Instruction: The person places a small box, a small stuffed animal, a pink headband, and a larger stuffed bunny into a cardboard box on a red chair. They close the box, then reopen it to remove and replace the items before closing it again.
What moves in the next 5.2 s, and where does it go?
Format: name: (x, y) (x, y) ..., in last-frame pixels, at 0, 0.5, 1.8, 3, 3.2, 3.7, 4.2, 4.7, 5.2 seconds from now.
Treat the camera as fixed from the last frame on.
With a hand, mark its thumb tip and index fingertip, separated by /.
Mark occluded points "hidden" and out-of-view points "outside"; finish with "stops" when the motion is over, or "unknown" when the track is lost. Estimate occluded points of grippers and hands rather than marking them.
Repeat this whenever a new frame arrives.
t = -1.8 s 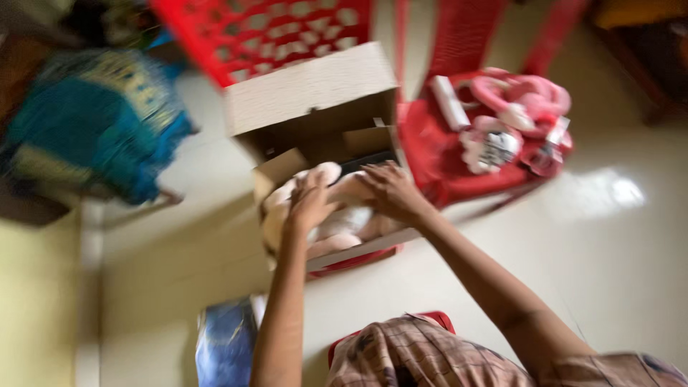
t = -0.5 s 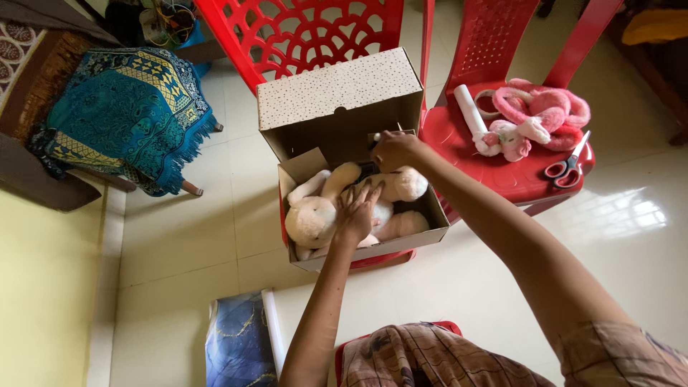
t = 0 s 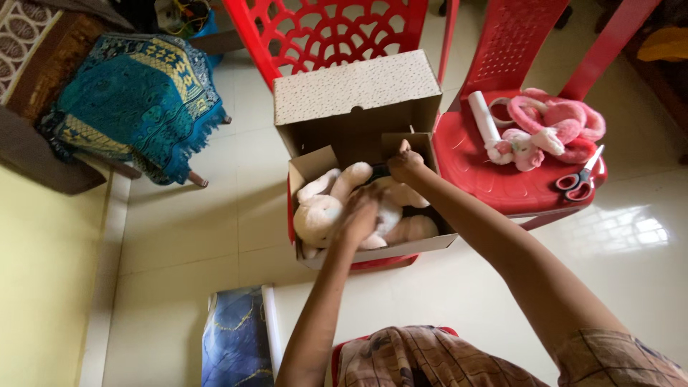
cream stuffed bunny: (355, 213) (364, 202) (359, 210) (361, 204) (357, 204) (365, 205) stops
small pink and white plush toy: (516, 149) (524, 140) (410, 193) (412, 201) (417, 207) stops
left hand: (374, 215)/(377, 190) (353, 191)/(337, 171) (359, 210)/(357, 190) (381, 190)/(378, 172) (390, 186)/(387, 173) (373, 202)/(367, 184) (340, 199)/(313, 176) (303, 184)/(296, 167) (359, 149)/(362, 145)
right hand: (395, 175)/(390, 161) (484, 137)/(503, 118) (414, 233)/(402, 225) (416, 204)/(411, 180) (455, 177)/(458, 156) (471, 171)/(474, 154) (416, 96)/(412, 63) (430, 109)/(419, 87) (430, 115)/(419, 98)

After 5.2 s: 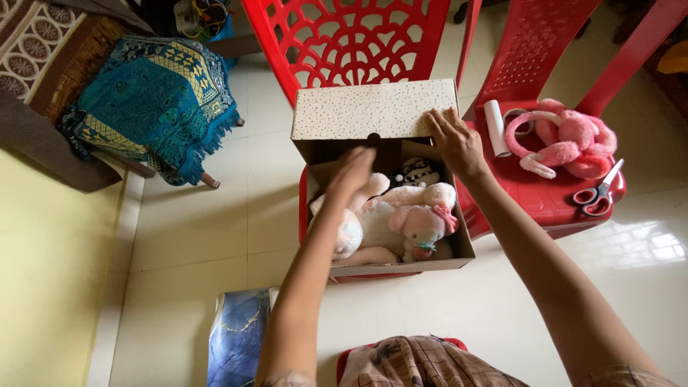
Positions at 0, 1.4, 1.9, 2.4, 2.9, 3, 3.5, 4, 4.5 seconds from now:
white speckled cardboard box: (382, 181) (379, 181) (378, 181) (379, 186) (381, 207) (385, 208) (370, 174) (376, 174) (366, 157)
left hand: (366, 159)/(370, 155) (348, 197)/(331, 184) (303, 157)/(302, 156) (304, 192)/(304, 182) (270, 208)/(296, 200) (275, 206)/(303, 200) (288, 184)/(295, 177) (297, 186)/(297, 170) (362, 178)/(343, 151)
right hand: (438, 129)/(428, 112) (445, 136)/(439, 125) (438, 116)/(435, 111) (456, 168)/(452, 162) (471, 248)/(471, 248) (469, 257)/(466, 260) (444, 218)/(441, 219) (426, 222)/(433, 203) (406, 187)/(403, 174)

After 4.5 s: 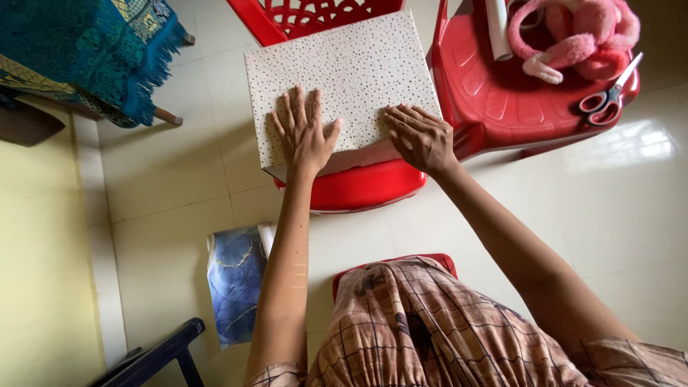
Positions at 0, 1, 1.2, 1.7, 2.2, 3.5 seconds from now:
white speckled cardboard box: (342, 95) (346, 99) (353, 100) (351, 110) (325, 133) (341, 110)
left hand: (341, 121)/(315, 88) (292, 140)/(266, 128) (285, 149)/(282, 141) (279, 158)/(279, 156) (254, 185)/(262, 177) (338, 174)/(314, 67)
right hand: (390, 129)/(387, 114) (429, 127)/(439, 109) (433, 127)/(438, 109) (430, 131)/(431, 117) (415, 161)/(412, 150) (407, 158)/(395, 54)

